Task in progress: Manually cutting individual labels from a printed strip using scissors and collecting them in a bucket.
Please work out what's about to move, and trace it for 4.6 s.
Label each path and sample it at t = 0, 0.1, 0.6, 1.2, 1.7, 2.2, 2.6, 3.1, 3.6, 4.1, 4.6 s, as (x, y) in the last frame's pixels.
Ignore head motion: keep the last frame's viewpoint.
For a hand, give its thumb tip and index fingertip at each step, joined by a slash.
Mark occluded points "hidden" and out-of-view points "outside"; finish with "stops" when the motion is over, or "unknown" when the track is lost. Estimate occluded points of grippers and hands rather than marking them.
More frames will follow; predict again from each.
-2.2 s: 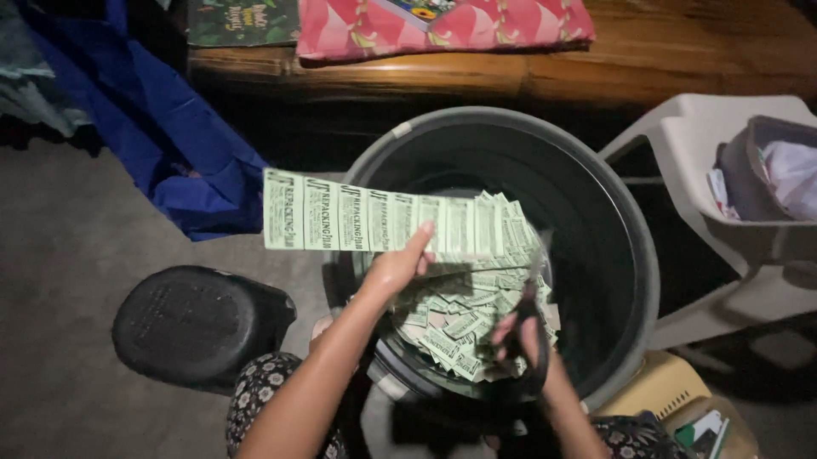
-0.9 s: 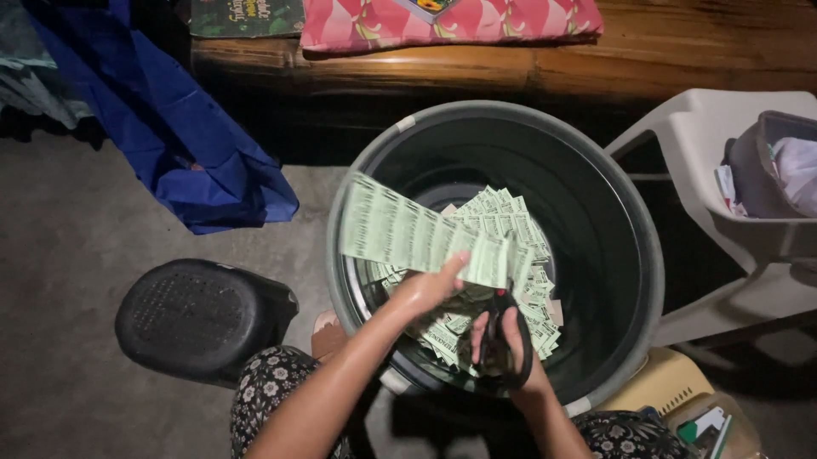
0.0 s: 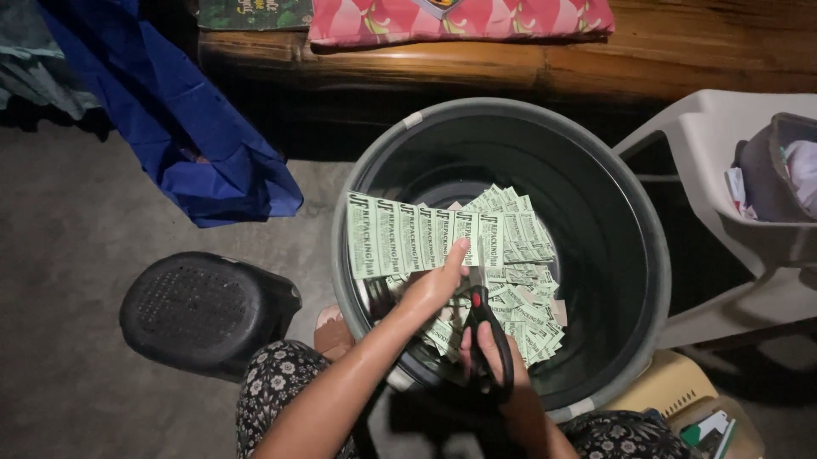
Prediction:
black scissors with red pivot: (479, 307) (479, 307) (493, 302) (494, 306) (484, 304) (496, 300) (492, 305) (471, 310) (484, 304) (505, 294) (479, 308)
green printed label strip: (425, 238) (425, 240) (419, 242) (408, 213) (433, 228) (446, 239) (423, 226) (442, 238) (450, 250) (454, 237) (458, 233)
left hand: (465, 237)/(472, 273) (467, 241)/(472, 276) (483, 271)/(481, 275) (417, 205)/(415, 257) (441, 223)/(436, 280) (460, 234)/(449, 290) (439, 221)/(438, 273) (457, 235)/(455, 286) (472, 254)/(473, 266) (443, 224)/(447, 248) (439, 224)/(431, 232)
right hand: (483, 326)/(458, 353) (484, 325)/(457, 344) (503, 310)/(475, 327) (509, 321)/(462, 330) (492, 318)/(467, 342) (505, 312)/(478, 335) (506, 321)/(460, 330) (479, 324)/(453, 348) (494, 316)/(463, 333) (509, 305)/(485, 328) (494, 324)/(449, 331)

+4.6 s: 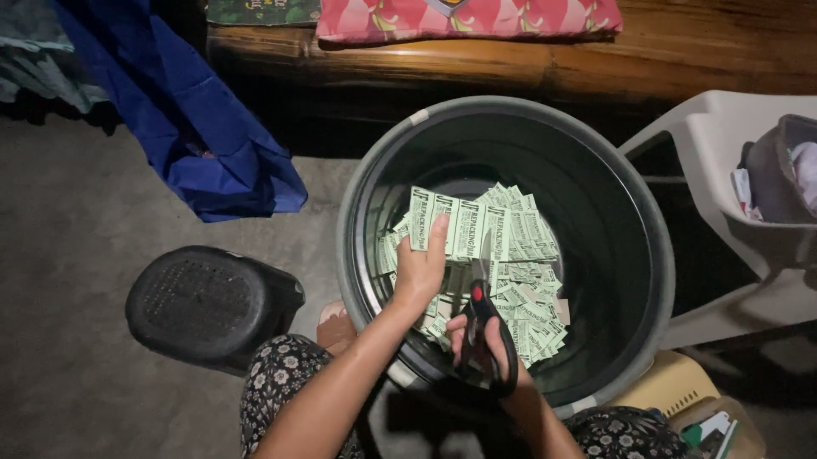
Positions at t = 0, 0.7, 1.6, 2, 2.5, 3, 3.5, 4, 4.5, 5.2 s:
black scissors with red pivot: (480, 303) (494, 298) (468, 308) (466, 311) (487, 299) (476, 308) (471, 307) (471, 308) (497, 303) (573, 301)
green printed label strip: (460, 228) (470, 247) (460, 235) (459, 238) (472, 254) (452, 222) (472, 234) (470, 237) (490, 268) hidden
left hand: (441, 218)/(433, 227) (466, 244)/(472, 261) (454, 227)/(425, 244) (454, 229)/(460, 265) (479, 254)/(483, 289) (435, 218)/(431, 245) (455, 229)/(452, 255) (457, 234)/(460, 258) (486, 268)/(480, 291) (448, 229)/(444, 203)
right hand: (495, 319)/(450, 326) (506, 305)/(468, 321) (482, 326)/(441, 336) (474, 326)/(447, 340) (498, 307)/(466, 332) (490, 323)/(448, 334) (486, 326)/(443, 333) (476, 324)/(452, 346) (499, 313)/(477, 337) (569, 318)/(534, 344)

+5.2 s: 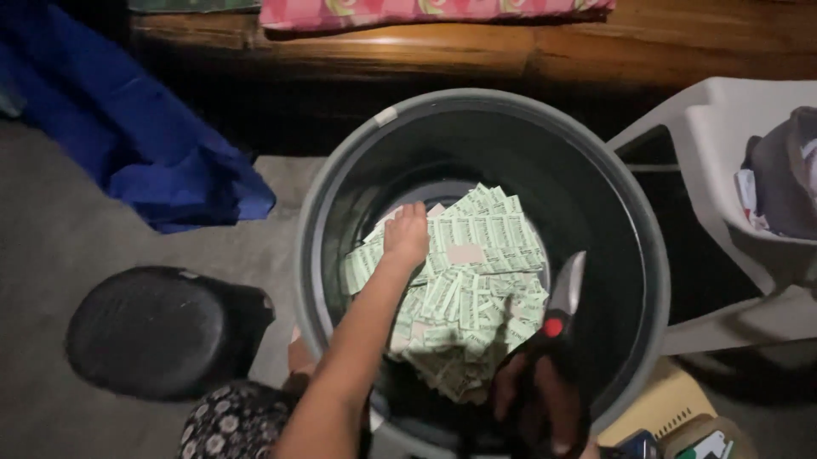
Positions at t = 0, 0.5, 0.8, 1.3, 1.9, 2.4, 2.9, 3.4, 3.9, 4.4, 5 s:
black scissors with red pivot: (550, 335) (522, 339) (508, 345) (542, 335) (574, 315) (464, 333) (467, 332) (481, 330) (455, 344) (452, 344) (470, 327)
green printed label strip: (465, 233) (463, 230) (462, 230) (448, 214) (395, 318) (342, 275) (362, 273) (379, 286) (336, 280) (369, 288) (372, 295)
left hand: (423, 237)/(418, 209) (428, 255)/(409, 232) (430, 248)/(421, 217) (401, 223)/(401, 220) (470, 330)/(464, 346) (411, 246)/(416, 301) (424, 254)/(434, 289) (446, 277)/(445, 315) (422, 257)/(433, 289) (442, 268)/(443, 299) (464, 291)/(458, 321)
right hand: (545, 358)/(507, 383) (505, 364)/(483, 387) (500, 383)/(491, 358) (522, 353)/(495, 380) (517, 333)/(518, 316) (482, 355)/(447, 372) (471, 348)/(448, 375) (491, 341)/(457, 364) (469, 361)/(427, 371) (461, 360)/(432, 385) (484, 339)/(447, 355)

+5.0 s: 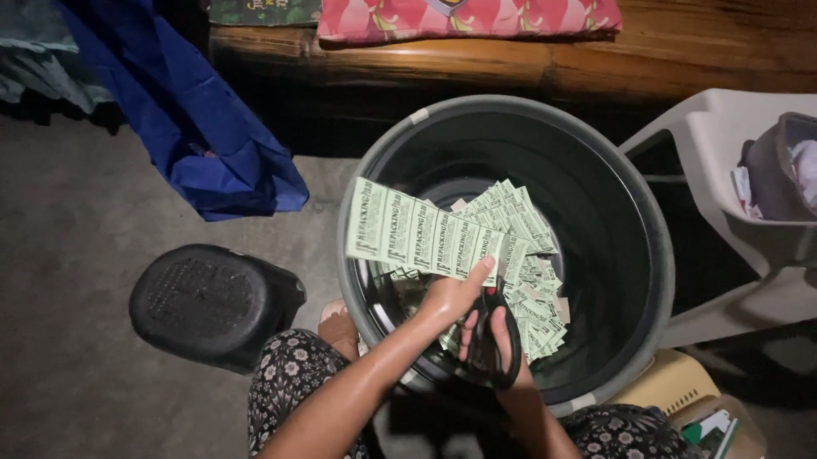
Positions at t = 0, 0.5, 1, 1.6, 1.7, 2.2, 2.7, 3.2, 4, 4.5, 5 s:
black scissors with red pivot: (492, 300) (510, 294) (500, 302) (482, 306) (484, 303) (495, 300) (513, 292) (474, 309) (497, 300) (483, 313) (475, 309)
green printed label strip: (424, 236) (440, 229) (421, 214) (436, 221) (441, 225) (449, 234) (452, 238) (446, 234) (452, 246) (439, 217) (454, 229)
left hand: (489, 260)/(482, 290) (443, 222)/(440, 253) (421, 210)/(422, 227) (431, 214)/(430, 268) (437, 218)/(432, 270) (455, 230)/(444, 278) (459, 236)/(450, 247) (460, 236)/(462, 279) (477, 251)/(477, 288) (419, 211)/(382, 229) (433, 221)/(417, 229)
right hand: (505, 309)/(470, 325) (524, 304)/(486, 322) (516, 314)/(468, 326) (495, 322)/(453, 328) (498, 320)/(456, 327) (504, 313)/(474, 334) (518, 303)/(488, 324) (488, 323)/(448, 337) (505, 307)/(474, 328) (500, 326)/(454, 337) (487, 326)/(447, 333)

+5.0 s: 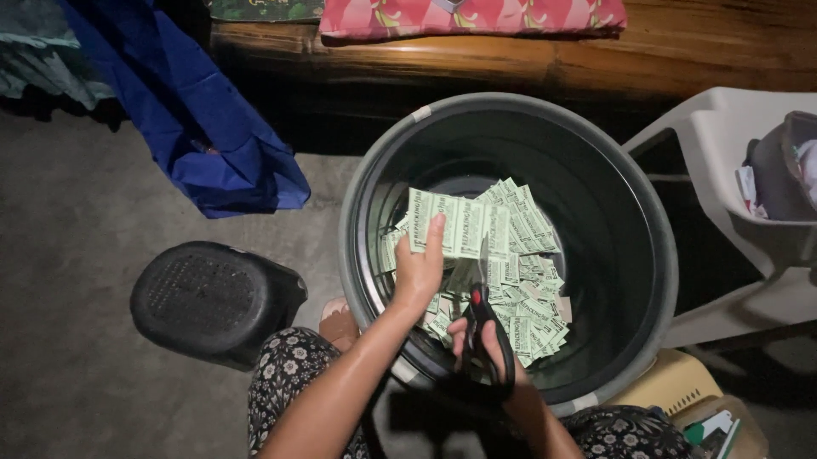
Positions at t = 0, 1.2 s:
left hand: (438, 218)/(421, 225) (458, 225)/(465, 245)
right hand: (491, 323)/(451, 330) (498, 315)/(469, 335)

